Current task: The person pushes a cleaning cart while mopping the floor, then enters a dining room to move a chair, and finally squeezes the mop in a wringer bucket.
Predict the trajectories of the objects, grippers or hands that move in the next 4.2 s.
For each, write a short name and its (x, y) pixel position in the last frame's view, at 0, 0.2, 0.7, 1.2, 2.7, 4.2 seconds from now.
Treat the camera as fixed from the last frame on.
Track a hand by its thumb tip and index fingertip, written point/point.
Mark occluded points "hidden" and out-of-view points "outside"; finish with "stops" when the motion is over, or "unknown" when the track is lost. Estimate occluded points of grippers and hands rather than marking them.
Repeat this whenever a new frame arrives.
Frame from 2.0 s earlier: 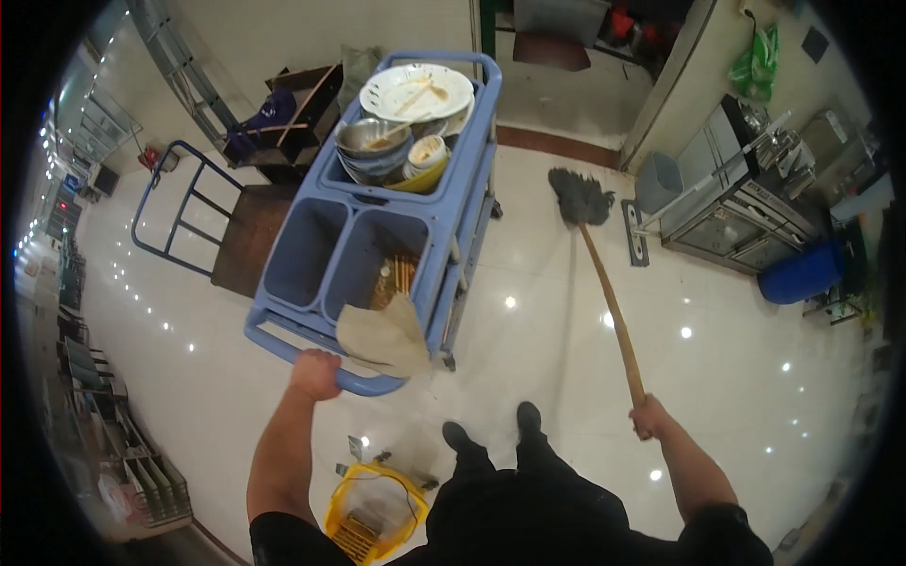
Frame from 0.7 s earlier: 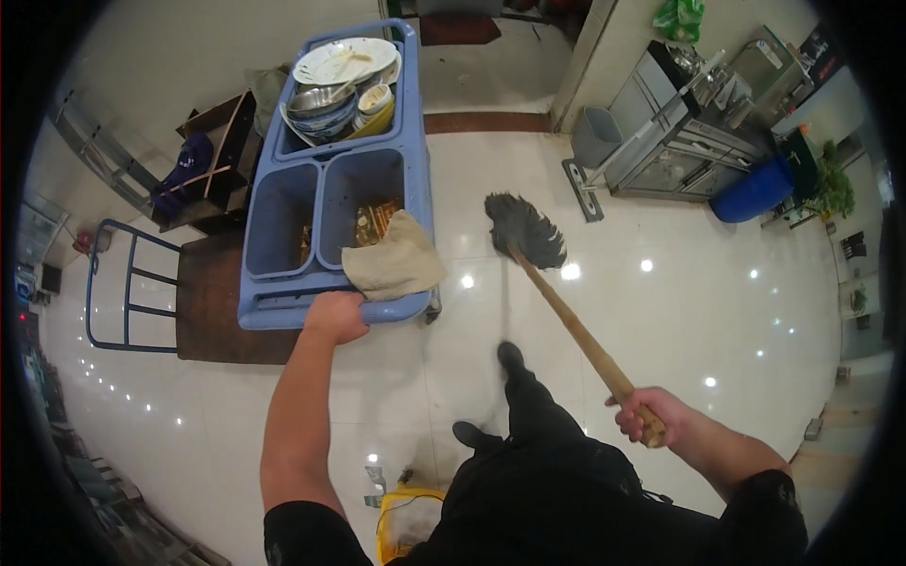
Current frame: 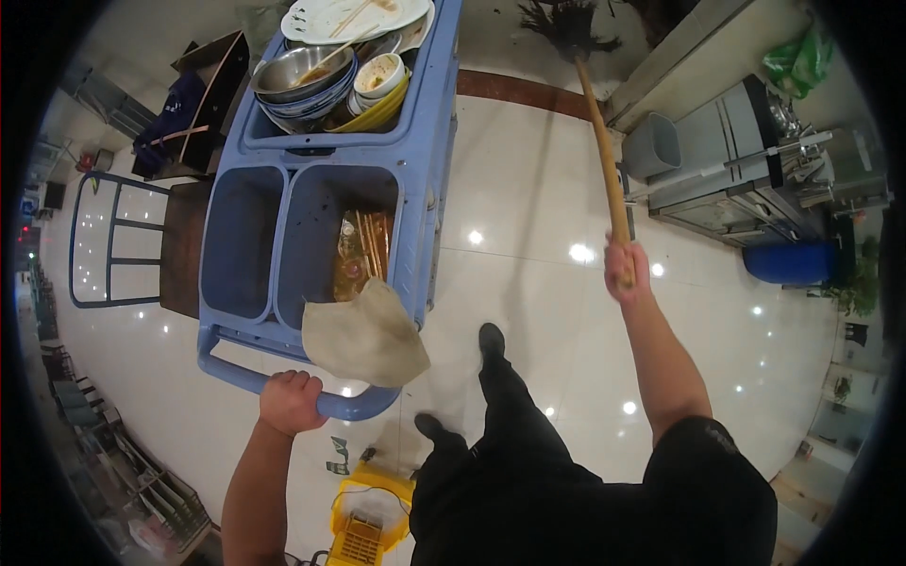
wooden-handled gray string mop: (602, 137) (617, 234) (590, 334) (611, 150) (628, 211) (553, 316)
left hand: (321, 400)/(311, 392) (323, 394)/(314, 384) (326, 386)/(316, 376) (322, 401)/(312, 394) (322, 401)/(313, 389) (328, 386)/(319, 374)
right hand: (625, 243)/(613, 237) (639, 382)/(623, 368) (607, 457)/(604, 460) (633, 219)/(635, 237) (651, 368)/(633, 366) (597, 460)/(611, 453)

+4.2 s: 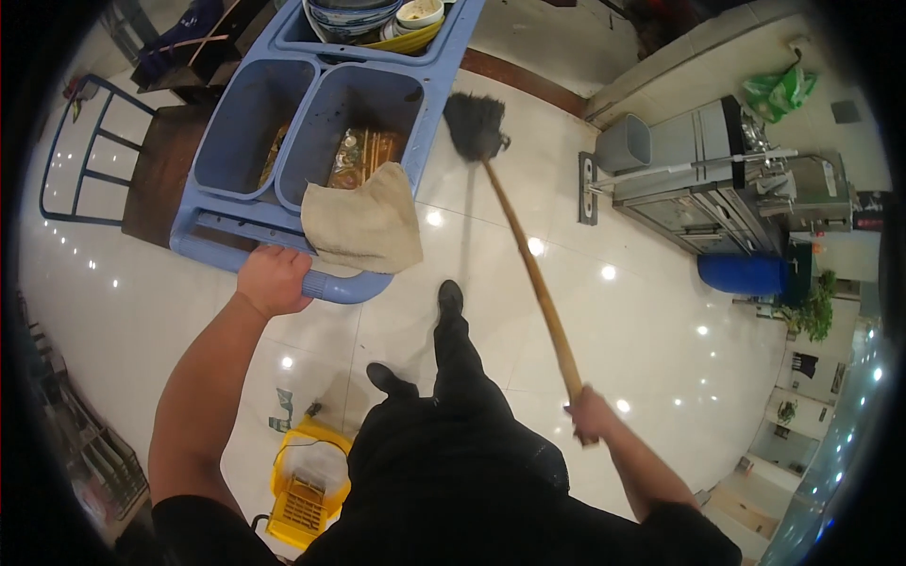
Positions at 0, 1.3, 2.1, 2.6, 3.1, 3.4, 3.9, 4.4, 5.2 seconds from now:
wooden-handled gray string mop: (528, 258) (521, 290) (551, 166) (525, 319) (540, 107) (541, 152) (476, 346) (482, 250) (457, 400)
blue cleaning cart with dishes: (340, 82) (336, 80) (325, 84) (334, 80) (338, 81) (339, 77) (333, 93) (333, 84) (359, 135)
left hand: (305, 289)/(299, 272) (306, 285)/(301, 269) (299, 299)/(294, 286) (303, 289)/(299, 274) (296, 302)/(290, 290) (298, 297)/(293, 284) (306, 282)/(302, 262) (304, 290)/(298, 271) (309, 267)/(304, 248)
right hand: (565, 403)/(578, 399) (556, 434)/(555, 435) (570, 277)/(571, 284) (558, 480)/(558, 483) (537, 171)/(542, 176) (538, 251)/(543, 251) (523, 540)/(531, 541) (510, 376)/(513, 380) (484, 565)/(494, 561)

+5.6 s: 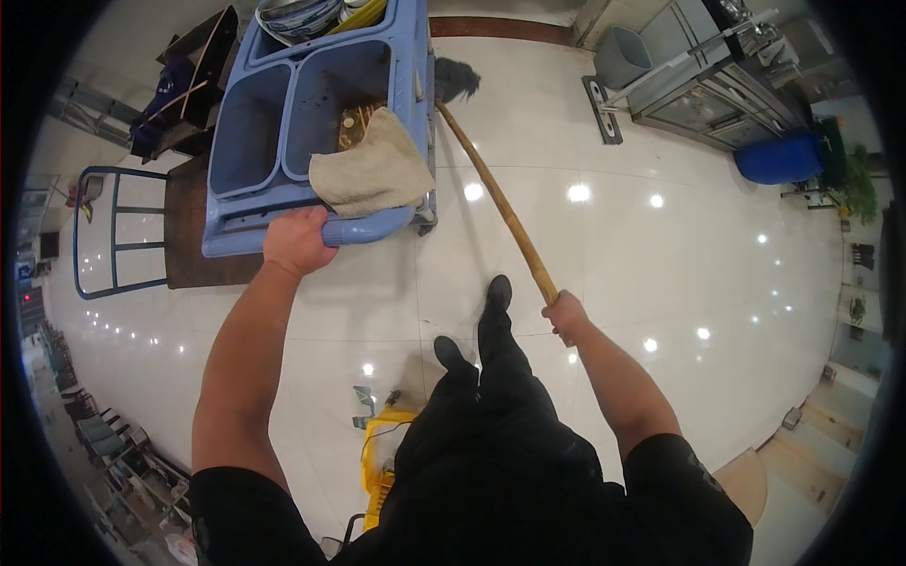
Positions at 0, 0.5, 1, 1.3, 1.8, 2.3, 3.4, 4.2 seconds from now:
wooden-handled gray string mop: (495, 192) (538, 312) (552, 315) (570, 154) (593, 191) (560, 415) (643, 402) (585, 432)
blue cleaning cart with dishes: (314, 78) (327, 82) (316, 85) (320, 79) (319, 97) (344, 105) (353, 214) (353, 214)
left hand: (332, 234)/(321, 224) (329, 232)/(319, 215) (329, 236)/(319, 223) (330, 240)/(319, 229) (326, 240)/(318, 228) (321, 228)/(316, 206) (614, 460)/(630, 441) (578, 442)/(580, 440)
right hand: (545, 318)/(553, 319) (587, 490)/(595, 489) (585, 474)/(588, 477) (583, 231)/(588, 241) (618, 321)/(626, 322) outside (658, 510)/(668, 503) (611, 547)/(605, 537)

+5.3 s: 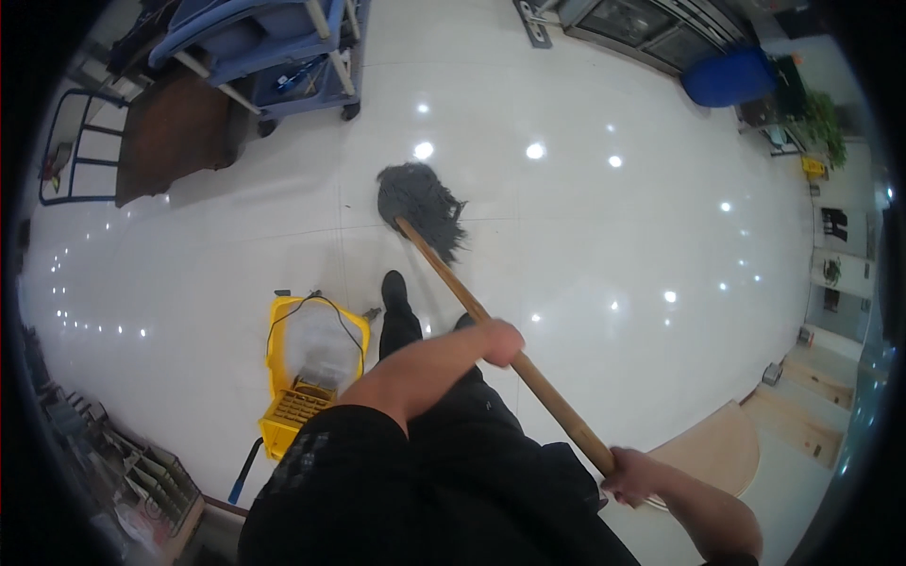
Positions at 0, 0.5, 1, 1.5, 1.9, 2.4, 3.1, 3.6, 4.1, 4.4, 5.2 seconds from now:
wooden-handled gray string mop: (469, 301) (409, 251) (424, 276) (334, 207) (423, 263) (273, 241) (465, 217) (439, 273) (339, 273) (492, 287) (667, 373)
left hand: (503, 356)/(505, 353) (454, 302)/(451, 300) (483, 341)/(483, 338) (380, 248)/(380, 244) (506, 322)/(507, 320) (333, 271)/(332, 266) (524, 280)/(527, 276) (495, 336)/(498, 333) (391, 294)/(386, 292) (512, 315)/(513, 312) (637, 403)/(642, 402)
right hand: (605, 487)/(606, 472) (558, 430)/(568, 405) (602, 486)/(613, 467) (455, 371)/(475, 342) (662, 462)/(676, 436) (409, 341)/(427, 324) (607, 460)/(629, 426) (617, 518)/(614, 484) (514, 362)/(518, 347) (644, 417)/(643, 394) (641, 467)/(641, 459)

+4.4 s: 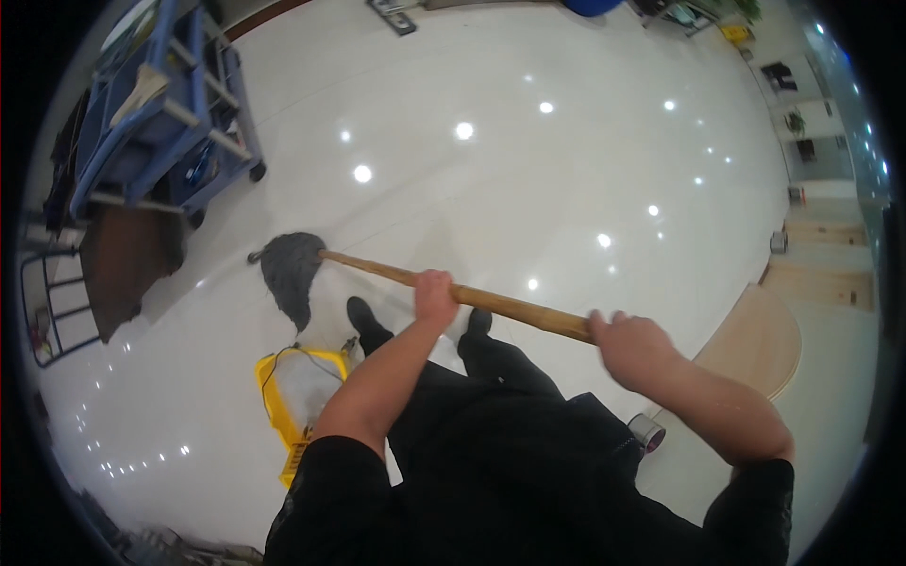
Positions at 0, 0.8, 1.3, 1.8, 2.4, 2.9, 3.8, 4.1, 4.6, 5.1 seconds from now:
wooden-handled gray string mop: (403, 277) (642, 287) (560, 352) (513, 331) (665, 294) (651, 339) (635, 321) (678, 324) (659, 382) (584, 369)
left hand: (451, 295)/(449, 291) (628, 330)/(633, 326) (588, 403)/(587, 397) (540, 349)/(542, 348) (642, 322)/(652, 313) (634, 377)/(641, 367) (629, 342)/(637, 325) (660, 354)/(671, 340) (642, 414)/(646, 408) (576, 391)/(581, 386)
right hand: (611, 347)/(602, 323) (649, 397)/(649, 388) (634, 490)/(629, 471) (641, 426)/(627, 404) (673, 401)/(672, 392) (679, 455)/(671, 441) (701, 405)/(701, 395) (702, 427)/(705, 418) (678, 492)/(675, 484) (624, 481)/(623, 472)

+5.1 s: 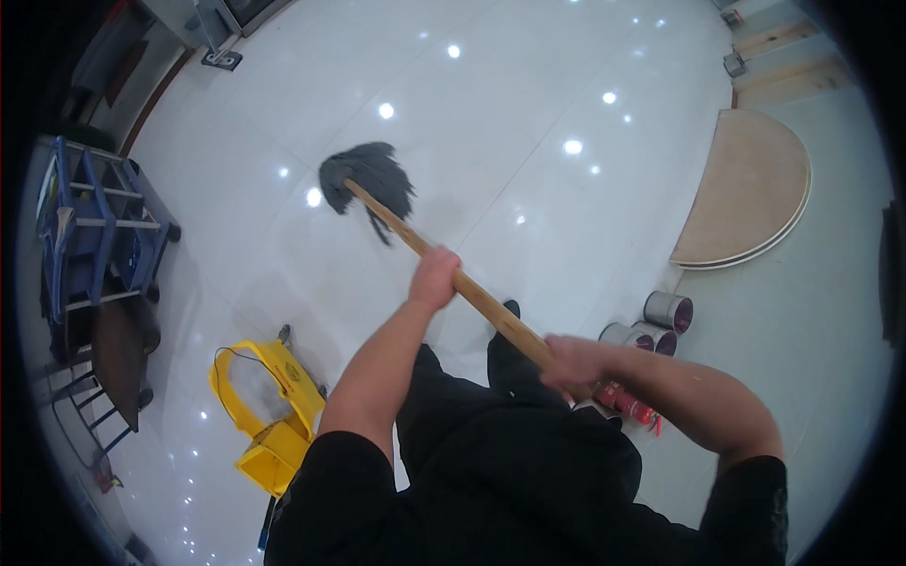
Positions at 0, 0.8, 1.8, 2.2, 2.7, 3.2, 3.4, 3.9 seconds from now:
wooden-handled gray string mop: (415, 242) (621, 240) (518, 280) (642, 247) (647, 321) (548, 359) (571, 342) (675, 356)
left hand: (457, 279)/(459, 269) (637, 295)/(638, 273) (552, 306)/(554, 283) (659, 288)/(661, 263) (647, 370)/(652, 359) (574, 386)/(573, 381) (593, 355)/(592, 347) (670, 399)/(678, 378)
right hand: (552, 384)/(555, 369) (697, 381)/(701, 362) (666, 360)/(665, 345) (742, 352)/(742, 333) (697, 462)/(691, 445) (656, 471)/(651, 459) (679, 419)/(680, 409) (711, 470)/(714, 458)

